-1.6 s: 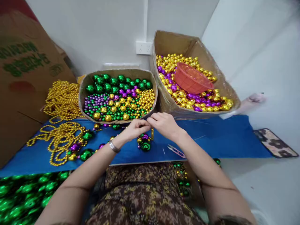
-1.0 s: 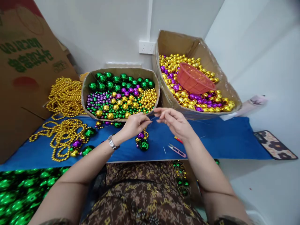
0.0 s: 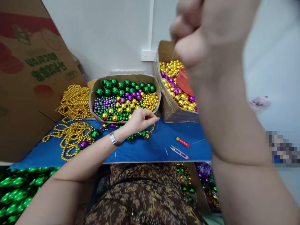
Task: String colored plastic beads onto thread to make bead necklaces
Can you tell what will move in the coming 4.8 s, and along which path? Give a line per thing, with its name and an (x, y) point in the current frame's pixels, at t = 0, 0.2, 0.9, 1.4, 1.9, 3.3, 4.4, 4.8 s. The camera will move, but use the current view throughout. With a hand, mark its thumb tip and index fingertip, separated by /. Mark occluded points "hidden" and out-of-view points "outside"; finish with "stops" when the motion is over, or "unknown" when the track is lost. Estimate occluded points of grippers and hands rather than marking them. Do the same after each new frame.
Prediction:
green, purple and gold bead necklace: (139, 134) (151, 145) (144, 143) (142, 139) (146, 137) (141, 138) (143, 134) (143, 128)
left hand: (159, 119)/(155, 124) (163, 133)/(159, 136) (154, 127)/(150, 132) (150, 125)/(151, 124) (148, 127)/(159, 122) (148, 127)/(149, 126) (140, 115)/(139, 122) (147, 102)/(146, 111)
right hand: outside (126, 38)/(122, 53) (145, 115)/(145, 116) (153, 133)/(152, 136) (149, 127)/(145, 132) (151, 128)/(152, 133) (161, 117)/(162, 122) (154, 117)/(154, 120)

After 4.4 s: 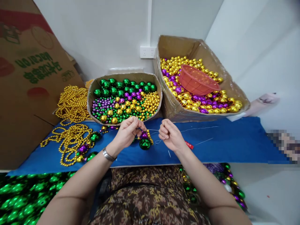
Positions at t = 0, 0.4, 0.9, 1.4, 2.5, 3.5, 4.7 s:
green, purple and gold bead necklace: (144, 139) (144, 133) (126, 93) (127, 99) (140, 138) (140, 139) (142, 146)
left hand: (141, 119)/(140, 126) (148, 106)/(147, 115) outside unknown
right hand: (163, 120)/(164, 124) (155, 120)/(156, 123) outside/(174, 32) (149, 51)/(164, 65) (155, 115)/(158, 120) (152, 126)/(148, 119) (152, 129)/(152, 132)

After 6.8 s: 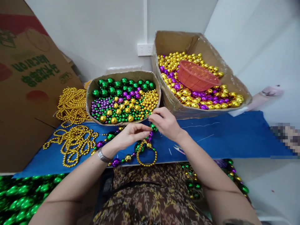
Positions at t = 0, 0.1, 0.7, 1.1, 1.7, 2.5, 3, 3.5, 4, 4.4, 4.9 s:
green, purple and gold bead necklace: (142, 147) (142, 146) (141, 147) (141, 147) (141, 146) (149, 142) (147, 143) (146, 144) (148, 142) (144, 140) (150, 138)
pink thread snips: (180, 150) (180, 150) (180, 150) (180, 150) (180, 150) (180, 150) (180, 150) (173, 138) (166, 132) (179, 146) (179, 146)
red lighter: (187, 141) (187, 141) (187, 141) (187, 141) (187, 141) (187, 141) (187, 141) (187, 141) (187, 141) (184, 139) (172, 138)
left hand: (149, 132)/(151, 131) (148, 130)/(149, 132) (142, 125)/(142, 127) (145, 128)/(145, 131) (136, 123)/(135, 127) (156, 136)/(157, 128) (152, 129)/(154, 127) (153, 134)/(153, 123) (151, 135)/(152, 120) (147, 130)/(143, 115) (157, 139)/(156, 122)
right hand: (151, 119)/(148, 120) (148, 118)/(145, 119) (146, 132)/(144, 132) (143, 130)/(142, 133) (165, 122)/(164, 127) (152, 122)/(152, 128) (175, 129)/(174, 127) (175, 136)/(169, 134) (165, 134)/(162, 132) (183, 142)/(182, 138) (169, 140)/(168, 137)

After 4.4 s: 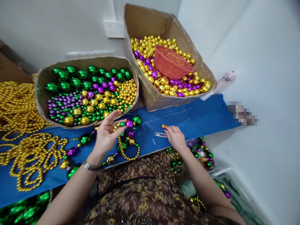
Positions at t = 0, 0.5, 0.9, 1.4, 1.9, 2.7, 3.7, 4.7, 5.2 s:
green, purple and gold bead necklace: (123, 139) (130, 135) (133, 135) (133, 134) (134, 134) (122, 136) (191, 95) outside hidden
red lighter: (165, 128) (152, 131) (150, 132) (148, 130) (148, 129) (164, 122) hidden (166, 128) (166, 128)
left hand: (125, 128)/(117, 111) (137, 135)/(133, 117) (141, 136)/(135, 115) (142, 137)/(130, 112) (142, 137)/(130, 112) (121, 117)/(115, 99) unknown
right hand: (164, 131)/(163, 127) (150, 133)/(149, 129) (142, 129)/(149, 133) (144, 128)/(151, 131) (143, 129)/(151, 132) (162, 123)/(162, 120) unknown

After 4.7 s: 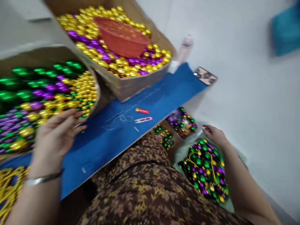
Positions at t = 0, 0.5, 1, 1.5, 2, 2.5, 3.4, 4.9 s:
long gold bead strand: (12, 191) (12, 191) (12, 191) (12, 191) (12, 191) outside outside outside
white thread with needle: (134, 105) (134, 105) (134, 105) (134, 105) (124, 105) (98, 112) (94, 117) (103, 126)

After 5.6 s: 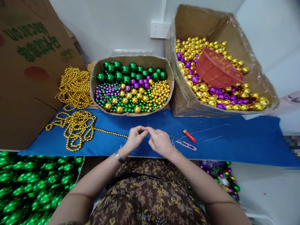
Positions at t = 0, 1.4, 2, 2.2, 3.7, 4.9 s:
pink thread snips: (187, 145) (187, 145) (187, 145) (187, 145) (187, 145) (182, 142)
white thread with needle: (178, 139) (168, 138) (173, 130) (178, 131) (175, 118) (180, 130)
left hand: (150, 131)/(148, 132) (151, 128)/(150, 131) (150, 131)/(149, 132) (149, 130)/(147, 134) (146, 132)/(148, 132) (123, 148)/(123, 146)
right hand: (153, 137)/(146, 129) (163, 128)/(156, 125) (153, 137)/(145, 127) (157, 133)/(153, 128) (171, 116)/(169, 117) (177, 145)/(177, 146)

